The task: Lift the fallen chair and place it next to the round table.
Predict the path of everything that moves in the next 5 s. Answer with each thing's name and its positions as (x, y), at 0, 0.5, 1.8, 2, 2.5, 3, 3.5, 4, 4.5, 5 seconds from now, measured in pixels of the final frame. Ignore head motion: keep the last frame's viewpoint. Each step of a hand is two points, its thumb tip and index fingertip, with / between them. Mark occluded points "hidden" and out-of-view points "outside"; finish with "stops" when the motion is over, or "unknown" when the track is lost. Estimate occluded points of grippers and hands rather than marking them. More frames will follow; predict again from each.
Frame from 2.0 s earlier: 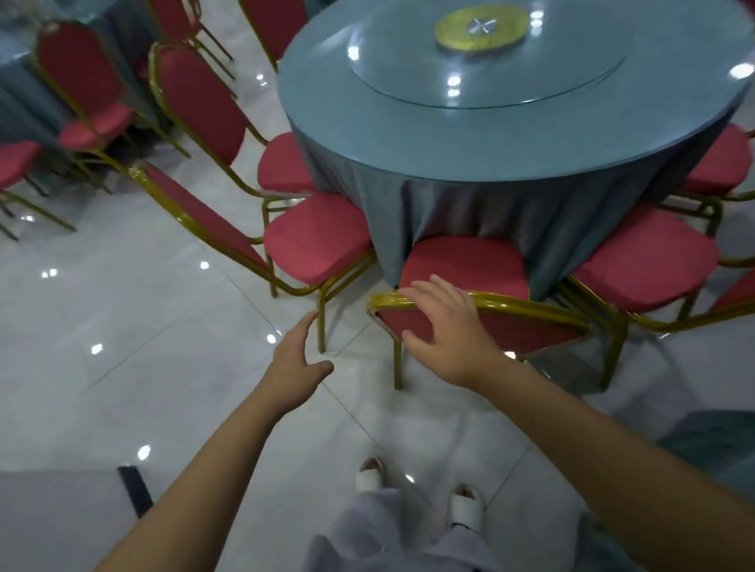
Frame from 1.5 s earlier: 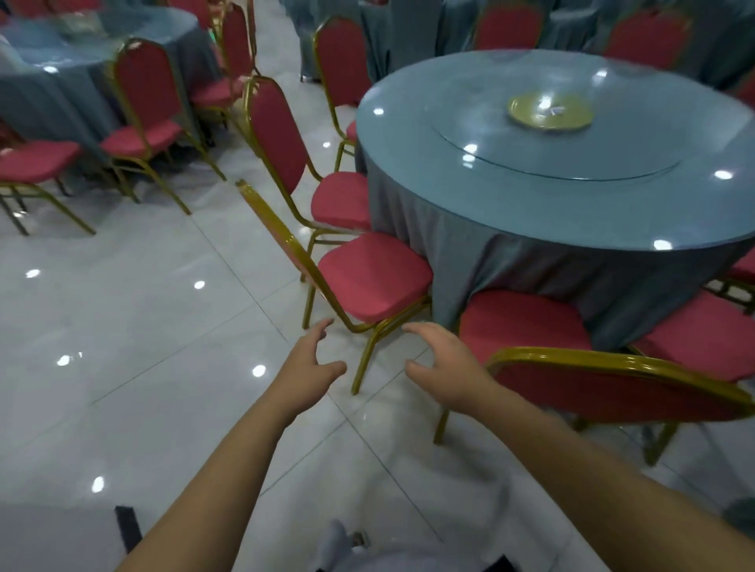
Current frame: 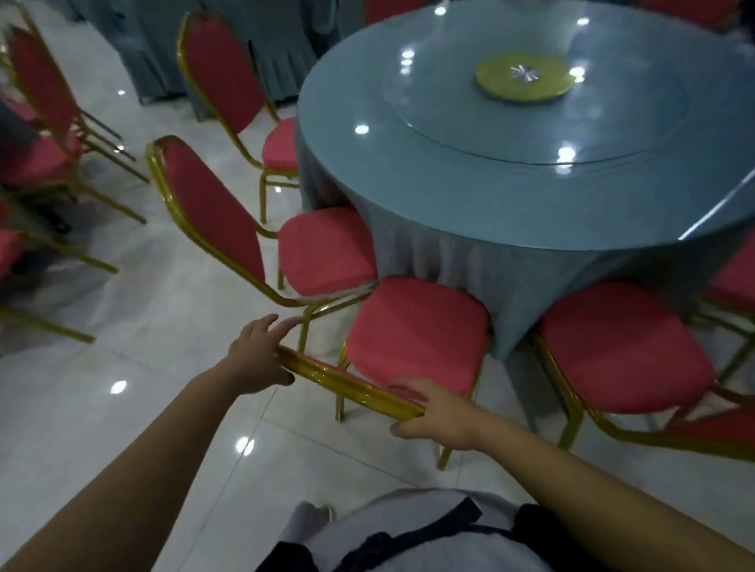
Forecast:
red chair with gold frame: (395, 354) (406, 357) (420, 364) (414, 365) (367, 329) stops
red chair with gold frame: (271, 236) (271, 236) (271, 236) (271, 236) (271, 236) (271, 236) (277, 227) (287, 229) (272, 235) (259, 239)
left hand: (292, 381)/(299, 318) (289, 375)/(301, 371) (325, 390)/(339, 357) (310, 398)/(311, 342) (121, 392)/(94, 351) (66, 316)/(53, 283) (78, 201)/(76, 176) (163, 163)/(186, 147) (152, 158)/(156, 165) (144, 161)/(132, 161)
right hand: (387, 431)/(380, 390) (404, 439)/(409, 434) (455, 447)/(445, 426) (392, 422)/(410, 368) (134, 399)/(153, 352) (137, 305)/(157, 271) (129, 178)/(155, 155) (166, 184)/(178, 180) (150, 201)/(141, 198) (135, 206)/(136, 204)

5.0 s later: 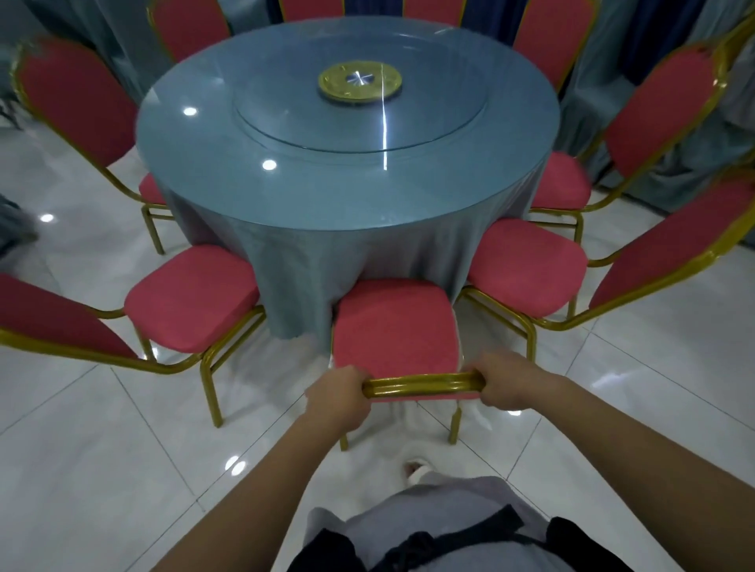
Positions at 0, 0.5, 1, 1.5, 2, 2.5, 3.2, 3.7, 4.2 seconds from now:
red chair with gold frame: (399, 354) (360, 354) stops
red chair with gold frame: (147, 313) (147, 313) (147, 313) (147, 313) (147, 313) (124, 298) (136, 313) (135, 316) (181, 292)
left hand: (354, 392)/(362, 402) (347, 352)/(315, 327) (165, 391)/(111, 385) outside outside outside outside outside (18, 251)/(39, 248)
right hand: (485, 392)/(474, 395) (376, 328)/(371, 296) (211, 352)/(214, 312) outside outside outside outside outside outside/(53, 262)

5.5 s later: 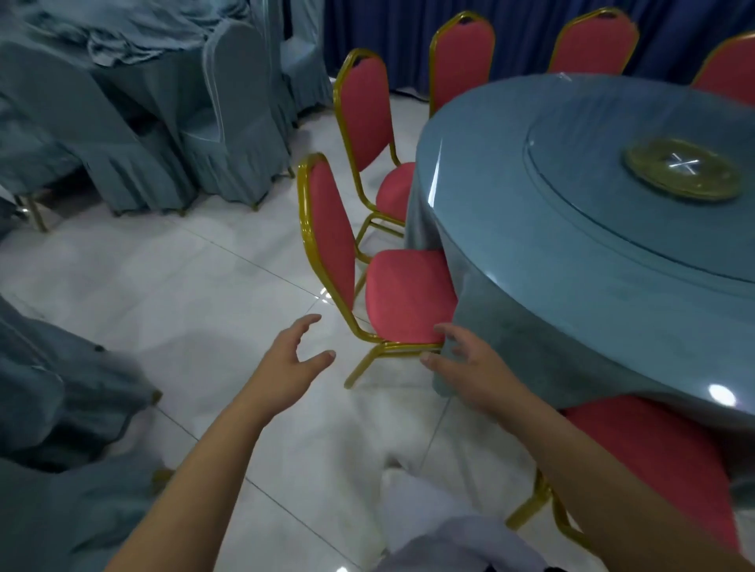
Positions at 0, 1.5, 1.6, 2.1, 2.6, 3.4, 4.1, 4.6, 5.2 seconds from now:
red chair with gold frame: (377, 271) (312, 287) (299, 292) (322, 281) (358, 270) (353, 282) hidden hidden hidden
left hand: (333, 346)/(321, 312) (237, 228)/(247, 244) (225, 230)/(240, 250) (270, 228)/(272, 235) (316, 228)/(313, 232) (375, 401)/(414, 410) unknown
right hand: (422, 355)/(430, 325) (253, 328)/(268, 310) (228, 335)/(247, 317) (270, 297)/(299, 298) (343, 303)/(359, 305) (361, 481)/(402, 515) unknown

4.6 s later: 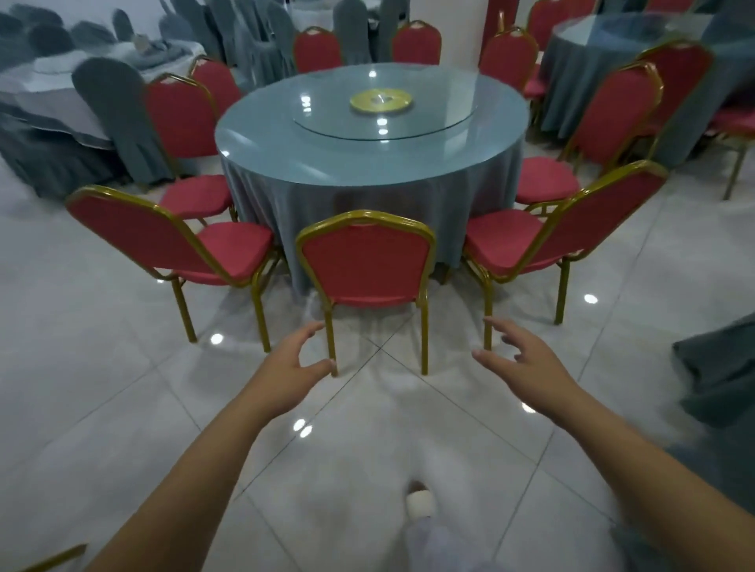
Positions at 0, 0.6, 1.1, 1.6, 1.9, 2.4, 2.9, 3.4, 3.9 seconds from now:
red chair with gold frame: (195, 248) (195, 248) (195, 248) (195, 248) (193, 247) (202, 257) (208, 269) (212, 276) (233, 269)
left hand: (334, 357)/(324, 320) (321, 253)/(312, 232) (193, 221)/(188, 203) (88, 205)/(74, 191) (81, 199)/(68, 181) (84, 215)/(89, 205) (72, 223)/(82, 218) (64, 222)/(73, 213) (101, 210)/(119, 188)
right hand: (471, 347)/(480, 314) (383, 234)/(389, 217) (230, 201)/(238, 187) (124, 185)/(132, 171) (115, 196)/(129, 188) (132, 213)/(136, 204) (103, 237)/(106, 222) (72, 237)/(107, 227) (118, 220)/(148, 215)

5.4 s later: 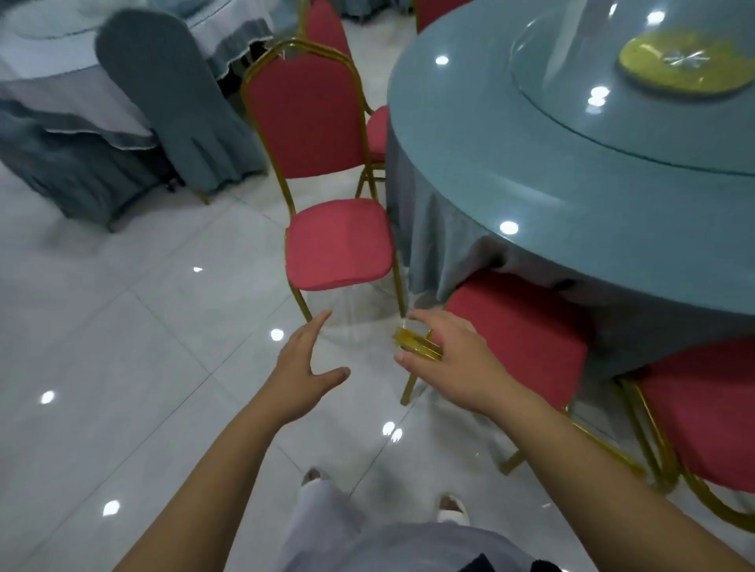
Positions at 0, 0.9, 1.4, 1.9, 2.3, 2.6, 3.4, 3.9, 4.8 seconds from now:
red chair with gold frame: (328, 195) (328, 195) (328, 195) (340, 198) (321, 210) (300, 211) (254, 270) (295, 251) (356, 214)
left hand: (349, 365)/(329, 307) (160, 211)/(156, 178) (165, 115)/(163, 92) (195, 89)/(206, 74) (212, 74)/(230, 61) (227, 72)/(251, 45) (136, 162)/(137, 151) (168, 148)/(177, 147) (250, 128)/(276, 107)
right hand: (397, 349)/(407, 307) (230, 206)/(255, 190) (221, 109)/(247, 101) (252, 57)/(291, 63) (250, 73)/(277, 68) (194, 96)/(228, 86) (83, 225)/(111, 199) (148, 209)/(171, 194) (231, 143)/(272, 139)

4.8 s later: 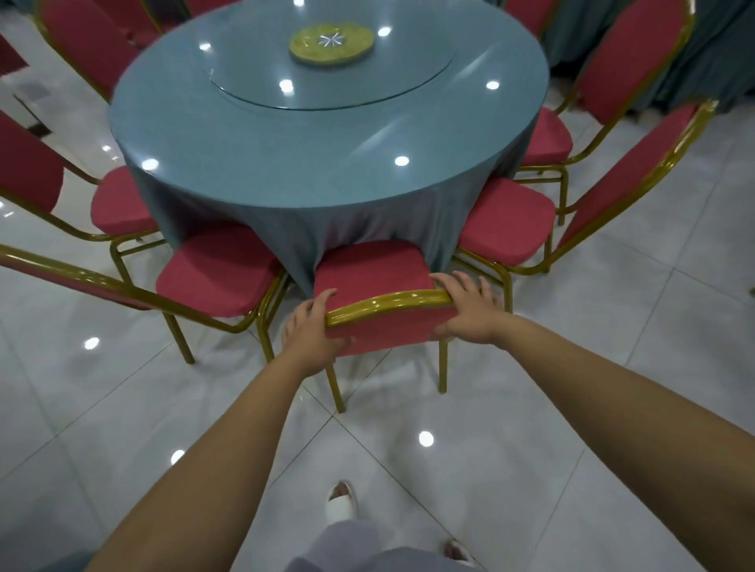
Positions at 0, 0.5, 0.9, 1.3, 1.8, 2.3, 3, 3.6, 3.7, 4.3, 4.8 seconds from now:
red chair with gold frame: (377, 307) (375, 285) (368, 292) stops
red chair with gold frame: (183, 283) (183, 283) (183, 283) (183, 283) (183, 283) (110, 254) (51, 254) (15, 249) (8, 243) (2, 201) outside
left hand: (353, 340)/(333, 289) (337, 313)/(326, 259) (304, 330)/(292, 280) (212, 344)/(173, 299) (1, 324)/outside outside outside outside outside outside outside
right hand: (426, 336)/(431, 274) (402, 299)/(419, 246) (391, 281)/(398, 253) (243, 298)/(232, 260) (29, 288)/(51, 237) (26, 282)/(25, 260) outside outside/(2, 254) outside outside/(26, 199) outside

